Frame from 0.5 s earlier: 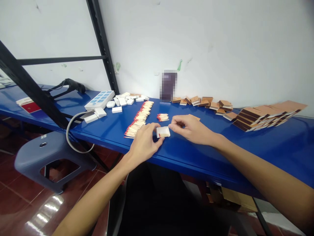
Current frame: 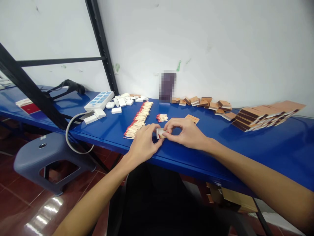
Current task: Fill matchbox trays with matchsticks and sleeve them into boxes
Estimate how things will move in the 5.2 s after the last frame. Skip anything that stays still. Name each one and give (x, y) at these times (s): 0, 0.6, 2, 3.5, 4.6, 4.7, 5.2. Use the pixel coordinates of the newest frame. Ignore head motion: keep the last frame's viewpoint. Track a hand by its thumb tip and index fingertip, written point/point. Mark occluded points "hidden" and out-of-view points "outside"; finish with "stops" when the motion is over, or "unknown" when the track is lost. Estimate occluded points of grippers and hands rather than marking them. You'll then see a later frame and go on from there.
white matchbox tray: (160, 133) (160, 133) (165, 135) (165, 134) (166, 135) stops
left hand: (162, 137)/(161, 129) (162, 137)/(161, 131) (163, 140)/(162, 131) (164, 139)/(161, 132) (167, 138)/(164, 135) (166, 138)/(165, 137) (163, 136)/(167, 130)
right hand: (165, 133)/(170, 136) (165, 134)/(164, 139) (169, 125)/(162, 121) (172, 126)/(174, 130) (170, 123)/(164, 120) stops

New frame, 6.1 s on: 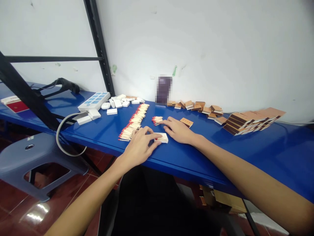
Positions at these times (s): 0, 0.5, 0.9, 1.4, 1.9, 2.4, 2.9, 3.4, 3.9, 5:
red-tipped matchstick: hidden (160, 126) (160, 130) (157, 135) hidden hidden hidden hidden hidden hidden
red-tipped matchstick: hidden hidden hidden hidden hidden hidden (159, 125) (164, 130) hidden hidden
left hand: (160, 141)/(162, 137) (160, 142)/(161, 136) (159, 142)/(159, 129) (158, 141)/(157, 134) (159, 142)/(159, 139) (160, 142)/(161, 137) (159, 142)/(159, 136) (159, 142)/(159, 130) (159, 141)/(159, 133) (157, 141)/(156, 130)
right hand: (165, 126)/(157, 123) (165, 126)/(160, 126) (164, 128)/(165, 131) (161, 133)/(163, 135) (164, 129)/(166, 131) (161, 123)/(159, 125) (162, 124)/(162, 126) (166, 129)/(169, 133) (163, 127)/(164, 130) (163, 128)/(166, 133)

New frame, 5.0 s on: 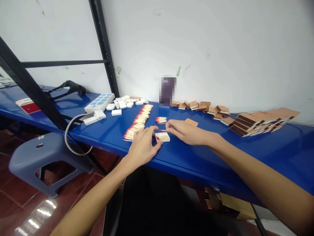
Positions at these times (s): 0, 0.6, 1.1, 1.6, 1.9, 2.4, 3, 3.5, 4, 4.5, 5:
red-tipped matchstick: hidden hidden hidden hidden hidden hidden hidden hidden (166, 129) (163, 136) hidden
left hand: (162, 141)/(160, 131) (163, 142)/(161, 139) (163, 142)/(162, 139) (163, 142)/(162, 136) (162, 142)/(160, 132) (162, 141)/(160, 130) (163, 142)/(162, 138) (162, 142)/(164, 136) (162, 142)/(162, 131) (162, 142)/(161, 135) (164, 142)/(161, 139)
right hand: (167, 128)/(170, 133) (166, 123)/(165, 125) (166, 123)/(161, 124) (166, 125)/(168, 128) (167, 126)/(167, 128) (168, 126)/(168, 130) (167, 124)/(164, 123) (165, 122)/(165, 124) (169, 130)/(171, 132) (166, 136)/(168, 138) (166, 123)/(164, 121)

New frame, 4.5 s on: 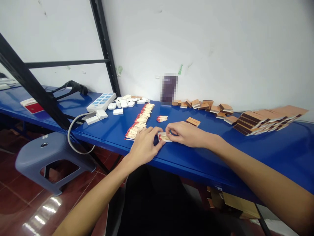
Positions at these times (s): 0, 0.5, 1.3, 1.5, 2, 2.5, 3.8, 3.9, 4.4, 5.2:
right hand: (168, 135)/(170, 137) (168, 121)/(165, 120) (165, 123)/(167, 126) (168, 126)/(170, 129) (167, 123)/(166, 125) (165, 123)/(164, 124) (165, 132)/(168, 136) (165, 127)/(167, 131) (164, 122)/(163, 123) (169, 128)/(170, 131)

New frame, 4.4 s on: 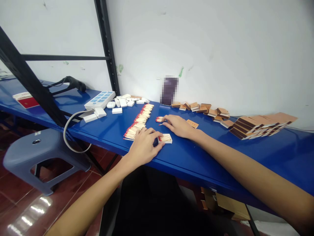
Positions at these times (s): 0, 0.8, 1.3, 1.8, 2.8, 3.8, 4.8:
left hand: (164, 142)/(163, 138) (163, 142)/(162, 130) (164, 142)/(164, 134) (163, 142)/(164, 137) (163, 142)/(164, 138) (163, 142)/(163, 128) (164, 142)/(164, 136)
right hand: (163, 123)/(162, 124) (168, 129)/(169, 132) (167, 127)/(166, 127) (163, 121)/(164, 124) (166, 122)/(165, 122) (170, 130)/(171, 134) (164, 121)/(162, 122)

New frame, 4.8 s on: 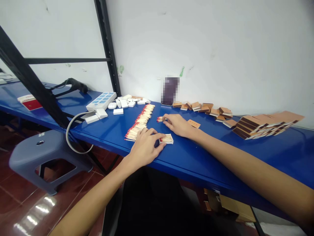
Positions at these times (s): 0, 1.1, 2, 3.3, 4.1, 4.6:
red-tipped matchstick: hidden (163, 122) (163, 123) (165, 128) (167, 131) hidden
right hand: (165, 122)/(163, 122) (167, 126)/(170, 130) (166, 123)/(164, 121) (169, 129)/(167, 130) (171, 130)/(172, 134) (168, 127)/(166, 127)

